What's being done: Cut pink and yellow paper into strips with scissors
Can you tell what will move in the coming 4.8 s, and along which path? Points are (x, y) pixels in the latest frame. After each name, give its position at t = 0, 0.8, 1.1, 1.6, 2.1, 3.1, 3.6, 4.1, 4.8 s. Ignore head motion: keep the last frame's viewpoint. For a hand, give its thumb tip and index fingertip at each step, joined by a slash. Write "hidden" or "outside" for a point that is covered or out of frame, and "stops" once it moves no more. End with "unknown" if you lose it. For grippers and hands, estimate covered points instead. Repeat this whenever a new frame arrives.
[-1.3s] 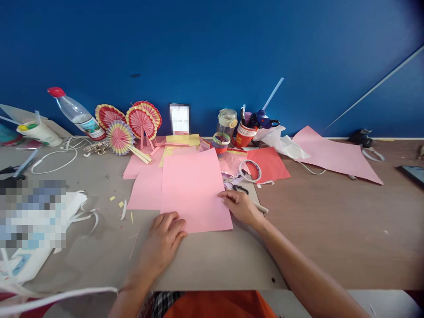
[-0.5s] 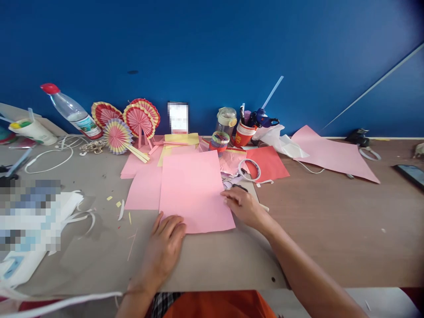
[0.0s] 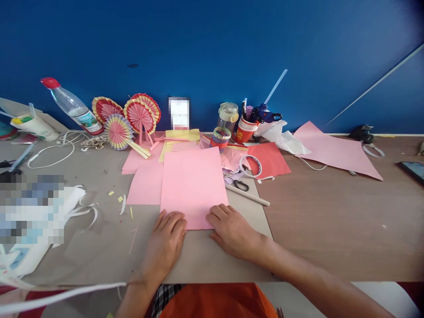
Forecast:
pink paper sheet: (193, 188) (193, 188) (193, 188) (193, 190) (193, 191) (201, 213) (201, 203) (204, 195) (202, 196)
left hand: (183, 228)/(188, 225) (178, 228)/(183, 225) (181, 230)/(188, 229) (178, 231)/(185, 231) (176, 232)/(182, 229) (163, 235)/(165, 235) (169, 209)/(167, 211) (175, 208)/(162, 191) (175, 210)/(177, 202)
right hand: (212, 234)/(211, 226) (214, 224)/(215, 230) (215, 226)/(216, 232) (215, 227)/(216, 233) (215, 227)/(217, 233) (243, 238)/(226, 226) (234, 207)/(231, 210) (238, 203)/(238, 189) (235, 204)/(231, 187)

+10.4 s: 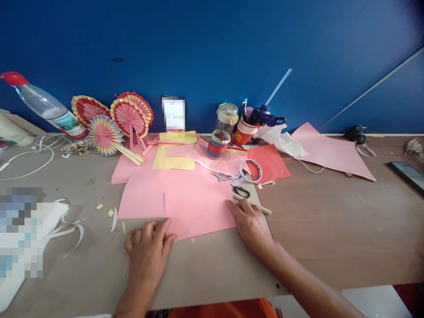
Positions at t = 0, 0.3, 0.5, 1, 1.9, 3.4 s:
pink paper sheet: (200, 210) (201, 210) (201, 211) (202, 210) (201, 210) (197, 201)
left hand: (168, 232)/(168, 221) (165, 233)/(169, 221) (166, 233)/(170, 221) (166, 233)/(169, 220) (165, 234)/(169, 221) (151, 197)/(149, 189)
right hand: (241, 211)/(228, 204) (241, 212)/(229, 205) (243, 215)/(229, 203) (179, 289)/(178, 244) (229, 255)/(217, 229) (240, 209)/(236, 191)

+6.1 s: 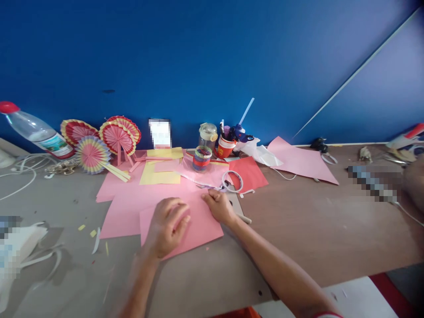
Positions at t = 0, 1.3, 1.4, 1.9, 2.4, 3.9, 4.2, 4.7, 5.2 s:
pink paper sheet: (184, 224) (174, 229) (174, 230) (175, 225) (175, 225) (174, 228) (174, 228) (173, 230) (177, 230)
beige utility knife: (242, 218) (227, 222) (227, 223) (223, 218) (223, 216) (217, 210) (218, 203) (202, 196) (217, 197)
left hand: (184, 216)/(188, 206) (198, 230)/(201, 212) (199, 230)/(200, 211) (192, 215)/(186, 196) (181, 208)/(184, 196) (179, 209)/(183, 206) (178, 210)/(183, 202) (178, 209)/(182, 199) (179, 204)/(183, 202)
right hand: (204, 194)/(211, 203) (239, 221)/(233, 225) (236, 226)/(233, 227) (231, 222)/(231, 226) (230, 220)/(230, 224) (222, 214)/(221, 217) (221, 214)/(219, 212) (206, 207)/(206, 207) (221, 208)/(217, 206)

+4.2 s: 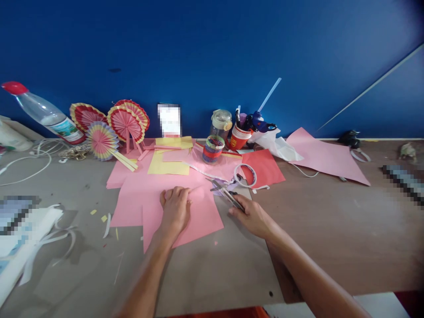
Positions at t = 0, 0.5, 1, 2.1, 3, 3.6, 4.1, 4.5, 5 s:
pink paper sheet: (182, 218) (180, 221) (185, 221) (188, 227) (190, 226) (188, 227) (187, 223) stops
beige utility knife: (231, 198) (214, 188) (230, 191) (231, 200) (241, 222) (240, 226) (240, 227) (242, 230) (243, 232)
left hand: (186, 200)/(191, 193) (186, 200)/(190, 190) (187, 196)/(191, 193) (187, 204)/(198, 208) (190, 197)/(194, 199) (210, 227)/(212, 209) (210, 222)/(211, 204) stops
right hand: (231, 208)/(229, 206) (215, 200)/(215, 200) (232, 202)/(228, 200) (235, 210)/(228, 205) (249, 223)/(236, 215) (252, 225)/(236, 216) (258, 227)/(240, 223) (268, 237)/(243, 227) (272, 242)/(243, 229)

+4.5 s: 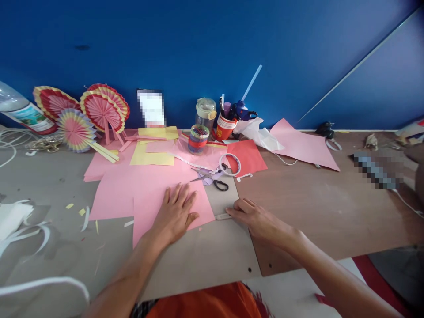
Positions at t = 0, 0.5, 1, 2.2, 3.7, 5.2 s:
beige utility knife: (225, 216) (225, 217) (222, 219) (211, 224) (195, 232) (170, 241)
left hand: (196, 211)/(197, 192) (196, 211)/(197, 192) (196, 212)/(196, 193) (197, 213)/(197, 193) (198, 214)/(197, 193) (185, 209)/(193, 198)
right hand: (248, 220)/(226, 213) (252, 225)/(225, 215) (249, 225)/(223, 216) (235, 228)/(213, 223) (210, 238)/(198, 234) (185, 251)/(176, 242)

